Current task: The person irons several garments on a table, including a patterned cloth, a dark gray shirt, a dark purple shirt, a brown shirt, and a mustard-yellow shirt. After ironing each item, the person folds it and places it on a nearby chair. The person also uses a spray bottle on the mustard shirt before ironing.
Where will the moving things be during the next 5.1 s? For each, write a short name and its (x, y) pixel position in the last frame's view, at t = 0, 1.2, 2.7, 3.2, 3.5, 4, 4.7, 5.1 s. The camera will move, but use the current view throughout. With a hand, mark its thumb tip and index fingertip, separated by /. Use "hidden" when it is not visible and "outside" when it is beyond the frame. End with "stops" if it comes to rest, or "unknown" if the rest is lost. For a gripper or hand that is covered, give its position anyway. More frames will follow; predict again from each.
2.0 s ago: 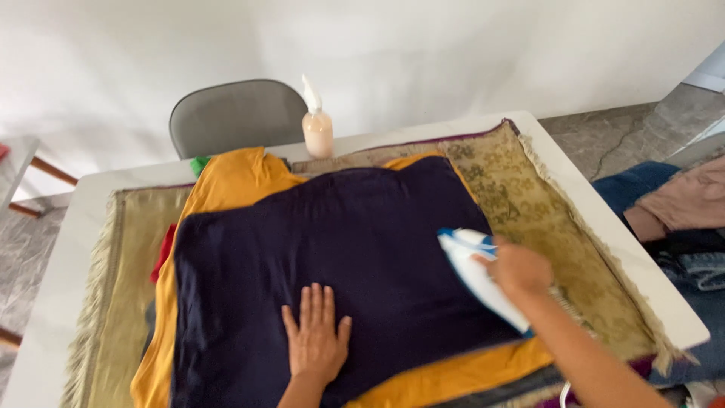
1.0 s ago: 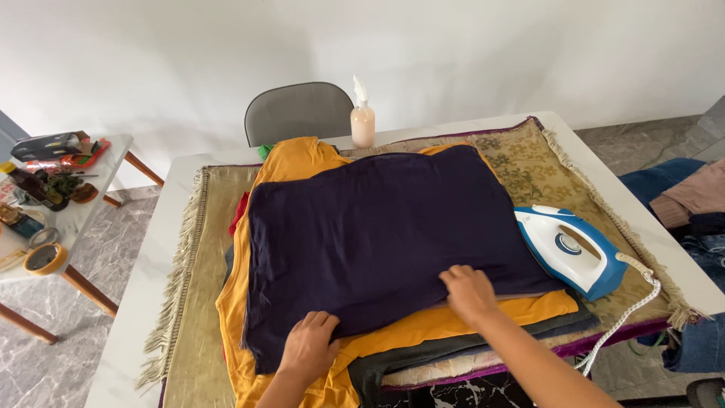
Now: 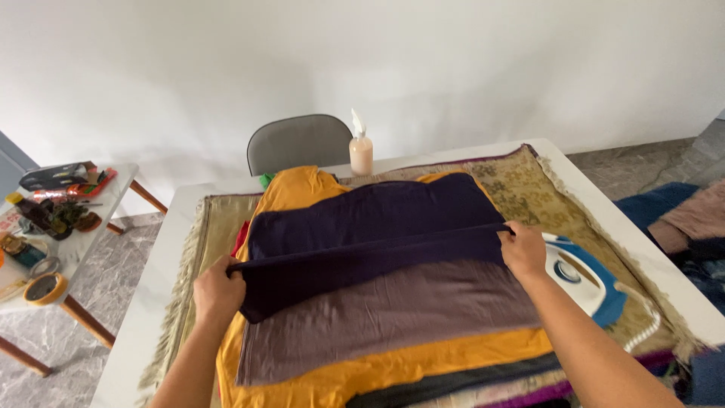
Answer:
dark purple garment: (372, 238) (375, 240) (304, 229) (323, 231) (350, 262) (382, 211) (385, 203) (395, 300)
left hand: (235, 271)/(238, 262) (372, 273)/(359, 245) (337, 203)/(349, 210) (276, 160)/(306, 170) (305, 162)/(339, 172) (355, 120)/(385, 126) (336, 200)/(338, 201) (361, 361)/(348, 341)
right hand: (501, 230)/(505, 222) (440, 242)/(451, 240) (373, 180)/(370, 183) (378, 181)/(362, 197) (408, 184)/(382, 199) (442, 146)/(408, 163) (441, 181)/(438, 172) (460, 348)/(456, 337)

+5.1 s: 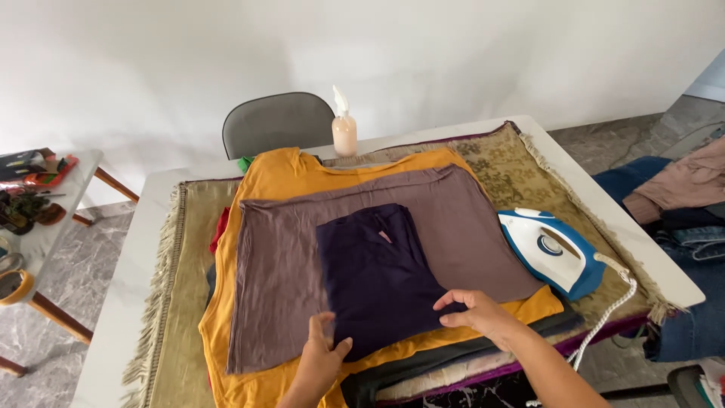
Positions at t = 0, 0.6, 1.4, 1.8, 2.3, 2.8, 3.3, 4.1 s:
blue and white iron: (551, 249) (551, 249) (551, 249) (551, 249) (557, 262) (517, 233) (396, 239) (433, 231)
dark purple garment: (379, 281) (375, 262) (373, 271) (383, 262) (407, 276) (397, 271) stops
left hand: (348, 342)/(334, 324) (330, 263)/(326, 260) (337, 265)/(315, 275) (343, 264)/(334, 262) (414, 267)/(411, 249) (383, 243)/(381, 231) (324, 287)/(318, 273) (387, 305)/(385, 272)
right hand: (443, 322)/(439, 312) (409, 246)/(411, 241) (386, 243)/(408, 238) (400, 233)/(408, 220) (527, 234)/(533, 215) (498, 220)/(517, 210) (377, 242)/(388, 224) (414, 229)/(427, 214)

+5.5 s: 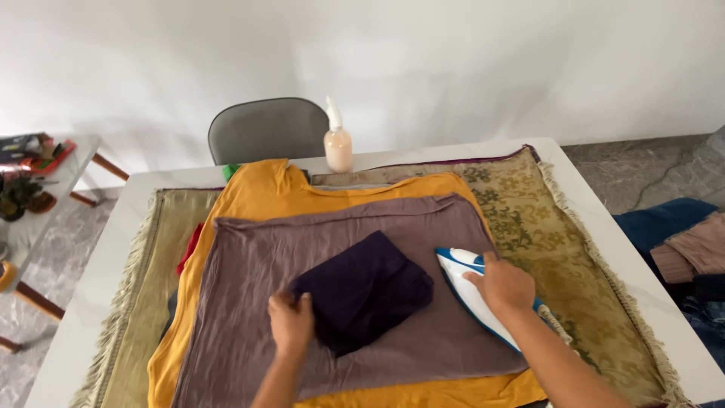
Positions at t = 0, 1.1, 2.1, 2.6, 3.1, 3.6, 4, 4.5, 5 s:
blue and white iron: (485, 292) (329, 306) (389, 290) (361, 320) (390, 262) (426, 288) (469, 273) (477, 278) (477, 278)
dark purple garment: (362, 290) (263, 284) (263, 284) (263, 284) (277, 293) (328, 279) (346, 286) outside hidden
left hand: (306, 293)/(287, 292) (288, 331)/(289, 327) (312, 316)/(305, 316) (282, 313)/(271, 310) (320, 312)/(304, 317) (343, 304)/(332, 313) (343, 302)/(329, 284) (311, 286)/(298, 262) outside
right hand: (465, 276)/(488, 263) (309, 310)/(324, 288) (388, 291)/(402, 270) (353, 327)/(364, 301) (374, 249)/(390, 236) (409, 271)/(429, 258) (450, 254)/(471, 246) (384, 260)/(399, 257) (223, 379)/(226, 361)

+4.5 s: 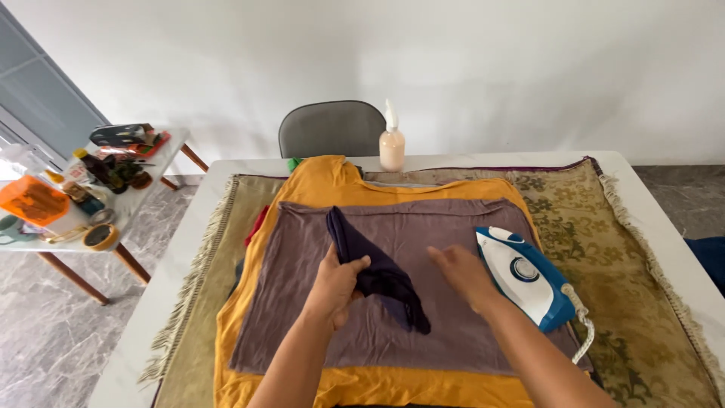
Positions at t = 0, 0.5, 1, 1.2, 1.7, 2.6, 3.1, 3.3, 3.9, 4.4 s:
blue and white iron: (524, 275) (524, 275) (524, 275) (524, 275) (524, 275) (522, 249) (490, 239) (485, 214) (368, 219) (310, 219)
dark purple garment: (377, 273) outside outside outside hidden hidden hidden hidden hidden hidden
mauve-brown garment: (413, 278) (413, 278) (413, 278) (413, 278) (413, 278) (413, 278) (407, 254) (408, 260) (403, 268) (400, 279)
left hand: (367, 259)/(356, 239) (172, 383)/(173, 338) outside outside (283, 360)/(265, 329) (433, 300)/(424, 272) (409, 217)/(406, 201) (397, 210)/(397, 198) (291, 219)/(293, 215) (276, 271)/(265, 274)
right hand: (432, 251)/(446, 251) (284, 330)/(285, 318) outside outside (365, 289)/(361, 275) (501, 245)/(521, 229) (482, 243)/(491, 226) (470, 219)/(487, 206) (357, 231)/(365, 210) (289, 225)/(303, 213)

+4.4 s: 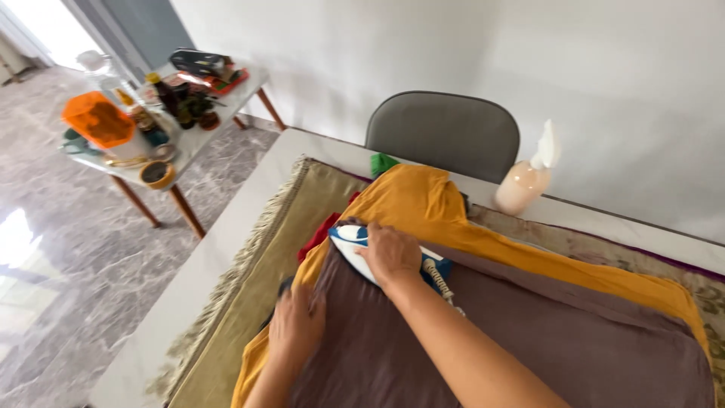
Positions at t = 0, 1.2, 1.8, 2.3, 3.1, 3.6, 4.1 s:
blue and white iron: (385, 257) outside outside outside outside (669, 400) (621, 373)
mauve-brown garment: (487, 357) (487, 357) (487, 357) (487, 357) (487, 357) (487, 357) (480, 344)
left hand: (322, 298)/(309, 295) (212, 395)/(214, 384) outside/(392, 401) outside/(382, 403) outside outside/(588, 362) (508, 279)/(506, 261)
right hand: (354, 249)/(375, 237) outside outside (492, 404)/(530, 390) outside (674, 373)/(714, 386) (625, 373)/(652, 356)

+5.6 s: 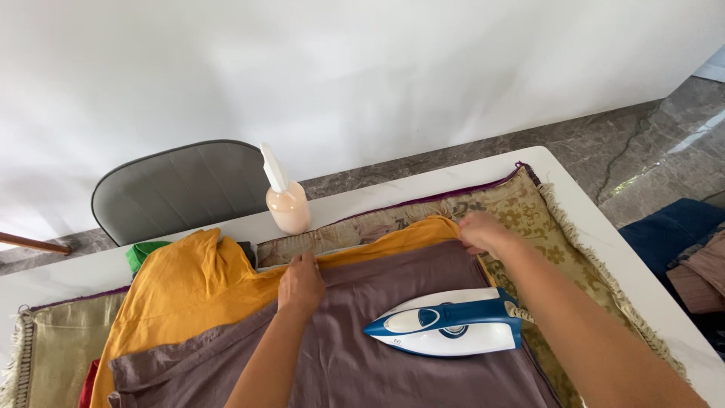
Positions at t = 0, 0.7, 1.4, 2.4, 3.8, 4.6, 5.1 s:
blue and white iron: (447, 325) (384, 265) (278, 320) outside (501, 375) (589, 373) outside
mauve-brown garment: (328, 363) (329, 383) (331, 380) outside outside outside outside
left hand: (315, 264)/(312, 262) (245, 314)/(243, 296) (151, 355)/(145, 353) outside outside/(403, 399) outside/(429, 406) outside
right hand: (460, 233)/(459, 223) (359, 288)/(362, 258) (239, 357)/(245, 315) outside (475, 354)/(506, 338) (556, 350)/(593, 326) outside

